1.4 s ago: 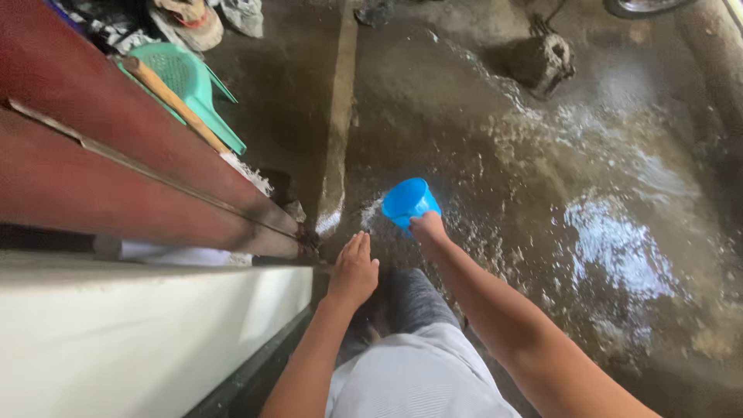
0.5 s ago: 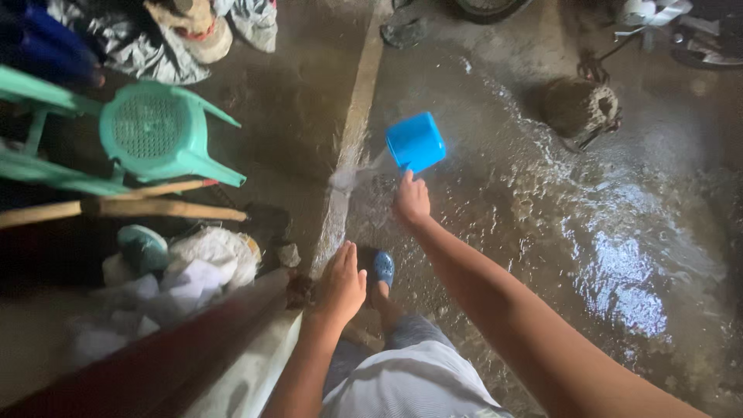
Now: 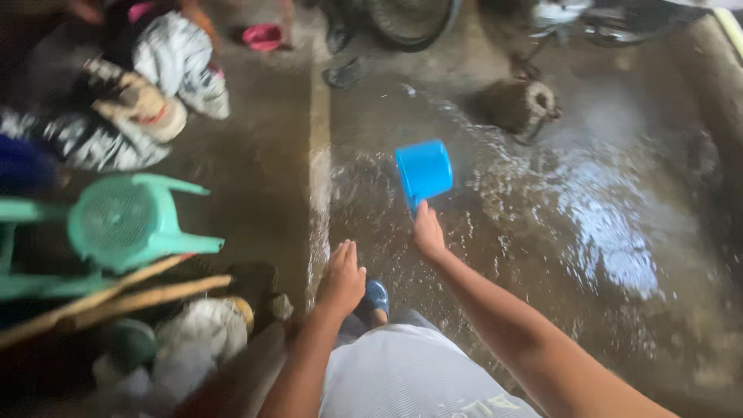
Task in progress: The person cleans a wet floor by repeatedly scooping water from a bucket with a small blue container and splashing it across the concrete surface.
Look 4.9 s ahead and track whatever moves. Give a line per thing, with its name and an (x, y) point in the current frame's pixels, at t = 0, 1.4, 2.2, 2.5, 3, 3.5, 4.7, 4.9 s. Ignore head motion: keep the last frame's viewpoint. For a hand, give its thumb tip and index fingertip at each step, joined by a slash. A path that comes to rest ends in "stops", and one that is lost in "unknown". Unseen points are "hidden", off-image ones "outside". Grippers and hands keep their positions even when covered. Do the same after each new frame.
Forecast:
blue plastic water dipper: (424, 171) outside outside outside outside outside outside outside
left hand: (363, 270)/(351, 243) outside/(552, 413) outside outside outside outside outside outside
right hand: (416, 225)/(421, 207) outside outside outside outside outside outside outside

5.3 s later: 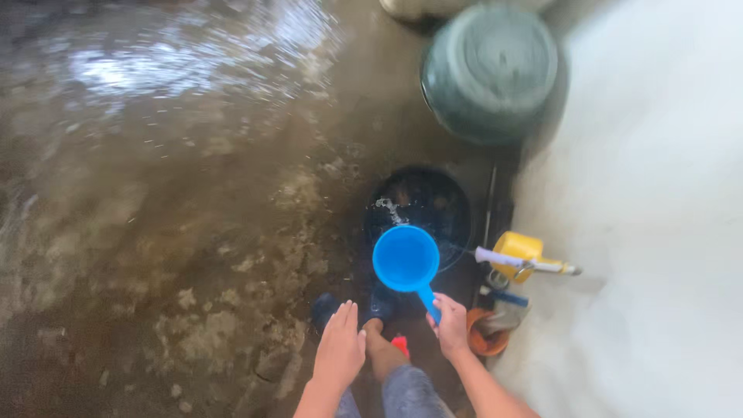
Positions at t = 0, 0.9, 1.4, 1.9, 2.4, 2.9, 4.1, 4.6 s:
blue plastic water dipper: (406, 259) outside outside outside outside outside outside outside
left hand: (363, 334)/(353, 304) outside outside outside outside outside outside outside
right hand: (437, 298)/(427, 295) outside outside outside outside outside outside outside

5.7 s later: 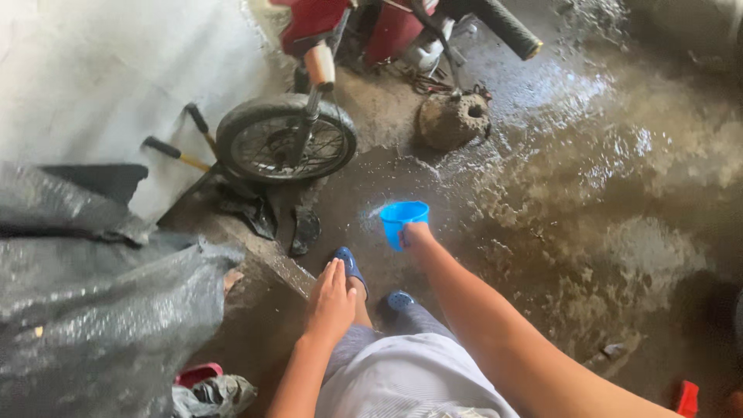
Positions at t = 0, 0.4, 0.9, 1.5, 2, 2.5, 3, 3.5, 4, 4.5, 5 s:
blue plastic water dipper: (403, 221) (429, 201) (401, 223) (420, 204) (500, 208) (522, 214) (535, 245) (489, 276) (459, 280) (444, 268) (502, 254)
left hand: (354, 290)/(338, 260) (355, 281)/(343, 250) (354, 269)/(347, 238) (380, 247)/(377, 218) (439, 201)/(442, 172) (478, 170)/(484, 143) (488, 175)/(492, 148) (475, 183)/(480, 160) (457, 186)/(464, 168) (437, 187)/(446, 170) (434, 184)/(444, 168)
right hand: (401, 224)/(401, 220) (424, 210)/(422, 211) (415, 237)/(413, 238) (426, 227)/(422, 228) (503, 235)/(496, 233) (524, 245)/(518, 240) (533, 275)/(527, 269) (486, 298)/(480, 298) (442, 289)/(445, 291) (429, 279)/(431, 283) (465, 255)/(479, 259)

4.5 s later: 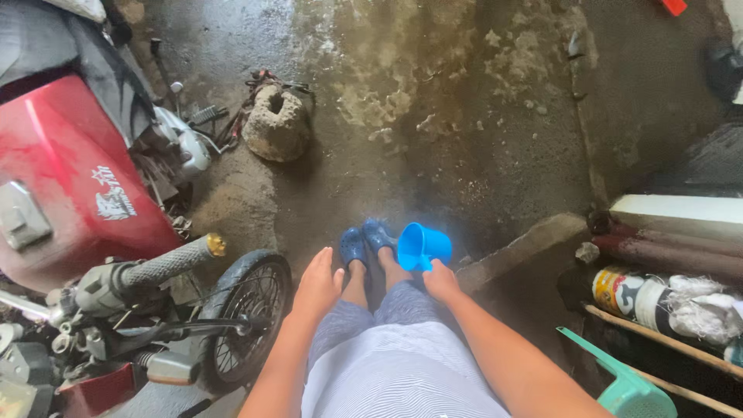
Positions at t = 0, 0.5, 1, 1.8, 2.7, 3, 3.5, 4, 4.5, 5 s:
blue plastic water dipper: (424, 247) (435, 190) (489, 191) (637, 194) outside outside outside outside outside outside
left hand: (340, 271)/(327, 248) (336, 271)/(323, 248) (372, 249)/(359, 226) (580, 217)/(577, 193) outside outside outside outside outside outside
right hand: (427, 271)/(432, 266) (419, 230)/(429, 215) (475, 231)/(482, 219) (648, 231)/(646, 233) outside outside outside outside outside outside

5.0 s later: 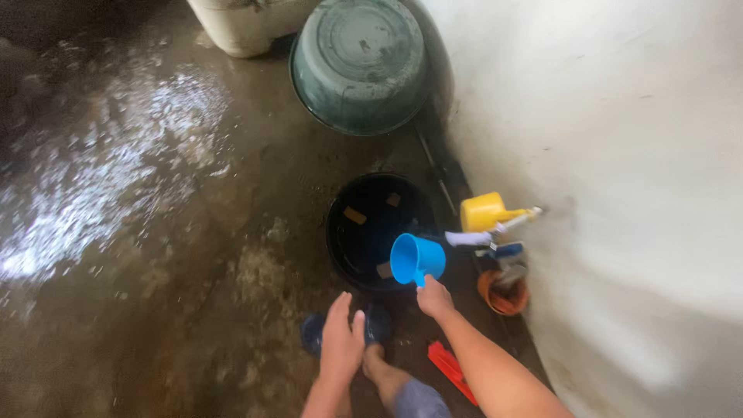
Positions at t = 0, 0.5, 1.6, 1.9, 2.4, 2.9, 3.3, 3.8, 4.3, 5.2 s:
blue plastic water dipper: (417, 259) (395, 242) outside outside outside outside outside outside outside outside
left hand: (359, 311)/(347, 291) (349, 292)/(341, 277) outside outside outside outside outside outside outside outside
right hand: (419, 287)/(424, 282) (393, 269)/(397, 264) outside outside outside outside outside outside outside outside

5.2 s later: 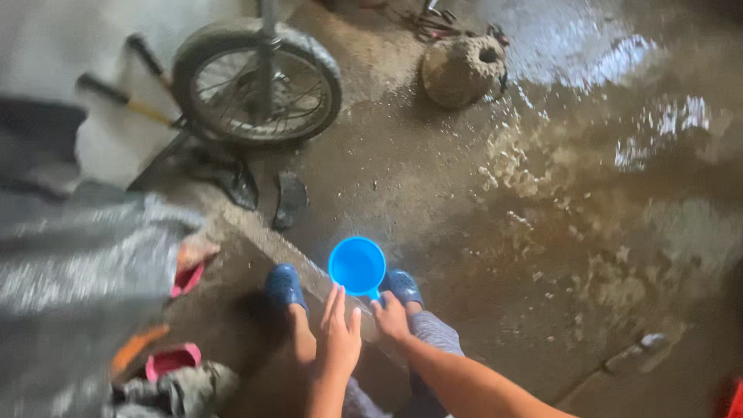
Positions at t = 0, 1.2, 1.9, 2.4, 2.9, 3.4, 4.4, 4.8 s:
blue plastic water dipper: (358, 266) (361, 220) (407, 167) (478, 162) (432, 248) (525, 180) (415, 348) (499, 309)
left hand: (357, 308)/(340, 284) (292, 239)/(299, 207) (358, 192)/(360, 164) (399, 188)/(403, 160) (429, 194)/(433, 167) (497, 184)/(506, 158) (510, 255)/(532, 238) (519, 251)/(546, 234)
right hand: (373, 301)/(379, 298) (350, 252)/(355, 250) (405, 181)/(410, 183) (460, 192)/(463, 190) (430, 254)/(427, 257) (513, 201)/(517, 202) (439, 330)/(434, 334) (505, 313)/(500, 314)

